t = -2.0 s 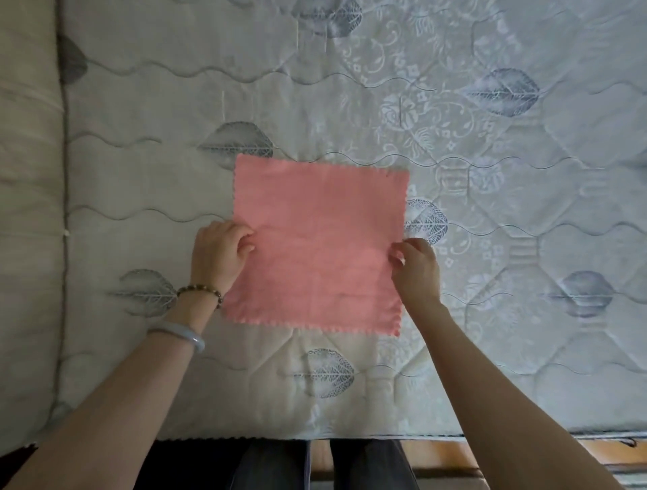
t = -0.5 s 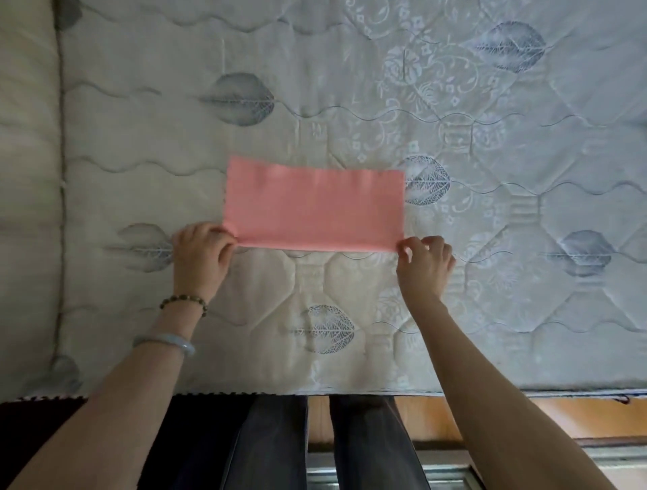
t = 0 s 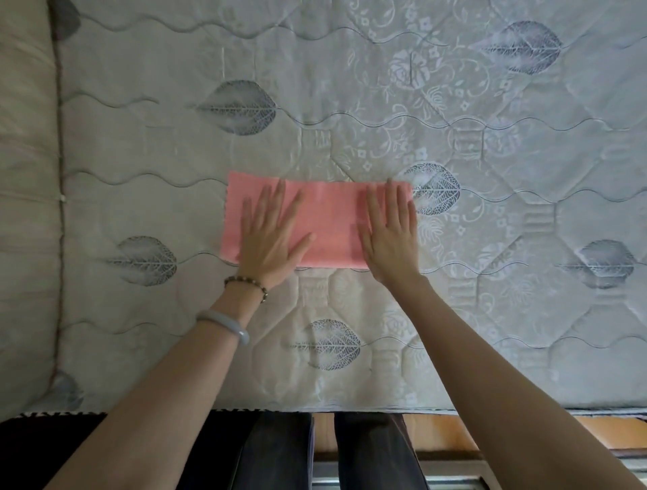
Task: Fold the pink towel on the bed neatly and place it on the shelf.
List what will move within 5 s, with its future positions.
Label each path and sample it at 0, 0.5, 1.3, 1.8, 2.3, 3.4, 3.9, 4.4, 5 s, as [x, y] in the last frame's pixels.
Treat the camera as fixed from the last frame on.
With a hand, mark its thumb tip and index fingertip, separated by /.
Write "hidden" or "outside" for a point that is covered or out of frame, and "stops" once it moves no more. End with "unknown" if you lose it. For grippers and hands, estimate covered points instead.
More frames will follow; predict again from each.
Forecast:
bright pink towel: [318, 222] [317, 223] [280, 216] [269, 218] [271, 220] [284, 227] [621, 237] hidden hidden
left hand: [311, 232]/[297, 190] [363, 250]/[343, 203] [276, 210]/[268, 197] [232, 207]/[231, 205] [264, 216]/[255, 182] [254, 207]/[247, 223] [562, 142]/[531, 170] unknown
right hand: [362, 221]/[373, 188] [380, 229]/[413, 206] [297, 235]/[284, 208] [294, 237]/[296, 208] [278, 218]/[284, 187] [319, 216]/[321, 223] outside unknown

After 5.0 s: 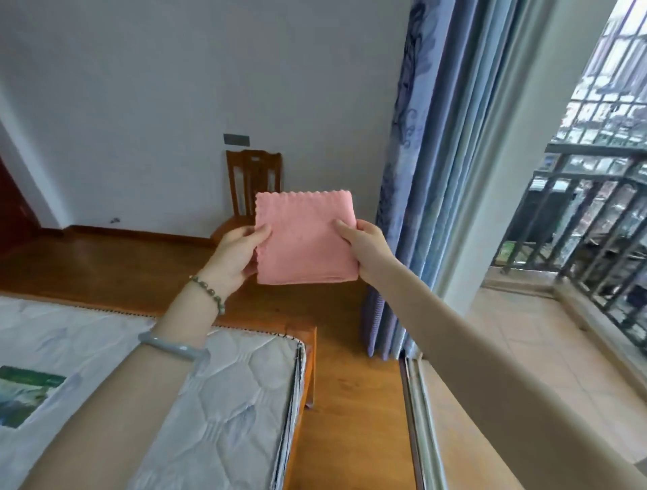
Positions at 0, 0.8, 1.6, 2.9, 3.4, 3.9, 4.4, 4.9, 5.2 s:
bright pink towel: [306, 237] [335, 159] [295, 139] [164, 163] [109, 170] [45, 165] outside outside outside
left hand: [270, 225]/[273, 229] [312, 142]/[313, 148] [284, 127]/[281, 131] [154, 156]/[156, 165] [97, 163]/[100, 171] [28, 157]/[33, 166] outside outside outside
right hand: [331, 220]/[335, 228] [353, 145]/[353, 153] [308, 125]/[307, 129] [168, 146]/[166, 153] [112, 154]/[111, 161] [47, 150]/[48, 157] outside outside outside

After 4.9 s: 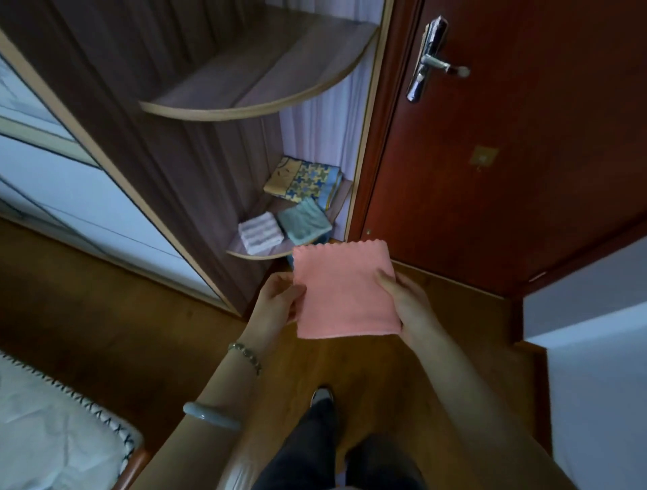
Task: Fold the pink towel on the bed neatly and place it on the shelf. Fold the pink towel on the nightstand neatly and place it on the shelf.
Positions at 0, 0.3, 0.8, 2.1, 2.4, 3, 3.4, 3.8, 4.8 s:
bright pink towel: [345, 289] [333, 241] [316, 209] [298, 210] [304, 203] [304, 203] hidden hidden hidden
left hand: [303, 284]/[302, 282] [300, 237]/[297, 234] [294, 214]/[290, 208] [293, 210]/[271, 195] [262, 202]/[221, 191] [215, 362]/outside unknown
right hand: [373, 268]/[377, 269] [353, 217]/[355, 224] [331, 199]/[328, 196] [300, 205]/[295, 189] [265, 190]/[253, 170] [192, 303]/[84, 279] unknown

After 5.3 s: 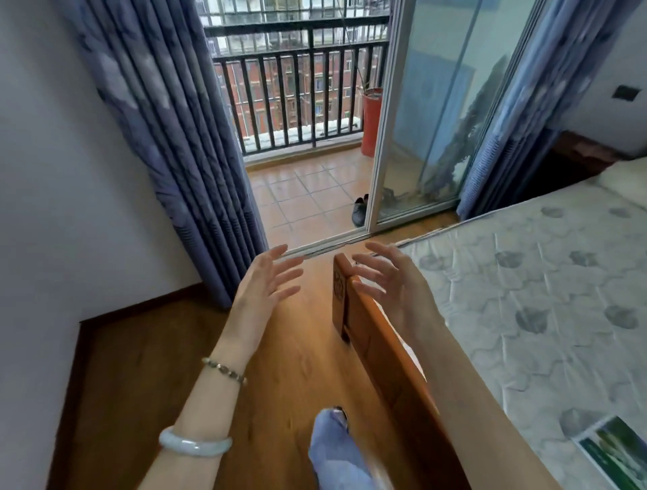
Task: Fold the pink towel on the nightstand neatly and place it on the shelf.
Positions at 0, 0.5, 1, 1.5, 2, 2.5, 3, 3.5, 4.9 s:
left hand: [272, 251]/[290, 243] [299, 119]/[309, 132] [326, 69]/[339, 91] [384, 76]/[395, 87] [450, 62]/[459, 71] [531, 54]/[540, 63] [587, 63]/[596, 70] [628, 56]/[635, 63] [613, 111]/[615, 116]
right hand: [380, 248]/[361, 247] [363, 131]/[348, 135] [377, 98]/[364, 99] [427, 92]/[424, 98] [493, 71]/[486, 78] [568, 63]/[560, 66] [632, 67]/[621, 69] outside [645, 115]/[637, 117]

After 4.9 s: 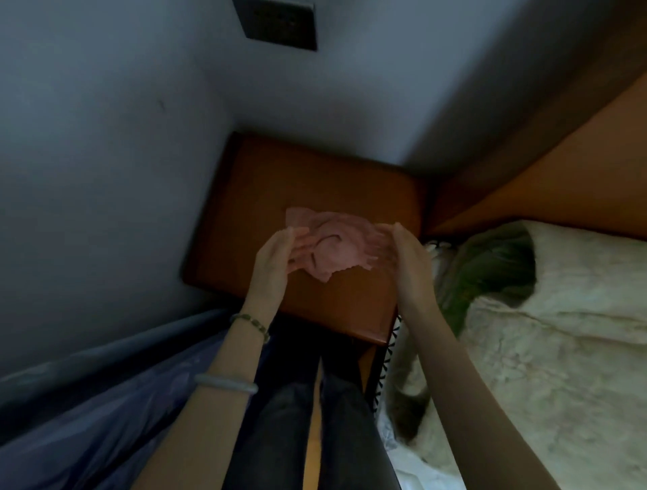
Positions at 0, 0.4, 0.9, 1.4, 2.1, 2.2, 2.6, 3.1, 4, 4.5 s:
dusty pink towel: [335, 242] [334, 236] [333, 232] [324, 230] [321, 193] [320, 182] [333, 194] [320, 259] [323, 247] [325, 241]
left hand: [294, 228]/[310, 230] [336, 270]/[332, 253] [323, 254]/[325, 251] [294, 215]/[296, 227] [244, 154]/[242, 151] [238, 136]/[237, 135] [252, 187]/[248, 188] [256, 294]/[259, 287] [270, 219]/[266, 217] [266, 211]/[264, 211]
right hand: [396, 226]/[372, 228] [363, 267]/[360, 255] [344, 266]/[346, 250] [367, 227]/[356, 221] [415, 190]/[405, 173] [424, 170]/[412, 152] [423, 220]/[414, 209] [375, 315]/[369, 308] [382, 226]/[386, 229] [383, 214]/[385, 218]

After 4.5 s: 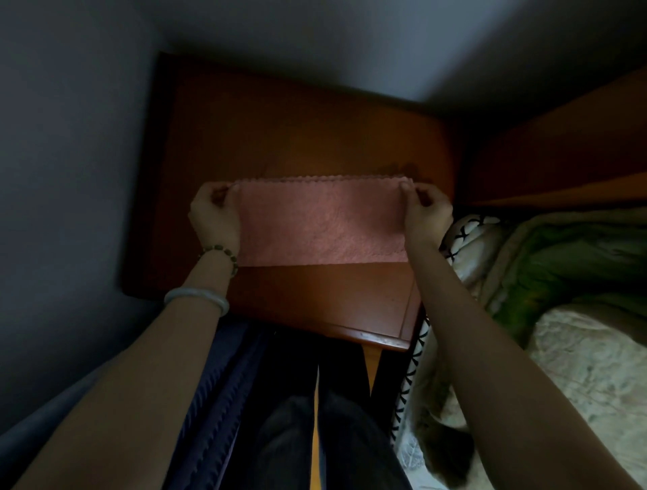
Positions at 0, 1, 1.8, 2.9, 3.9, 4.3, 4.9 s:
dusty pink towel: [321, 221] [324, 219] [284, 220] [275, 223] [282, 216] [291, 217] outside
left hand: [231, 185]/[227, 184] [351, 237]/[342, 203] [253, 211]/[248, 185] [240, 207]/[218, 196] [256, 208]/[229, 204] [267, 209]/[259, 203] unknown
right hand: [406, 181]/[406, 184] [395, 226]/[398, 224] [324, 250]/[317, 227] [293, 217]/[303, 179] [309, 213]/[327, 204] [314, 210]/[330, 204] outside

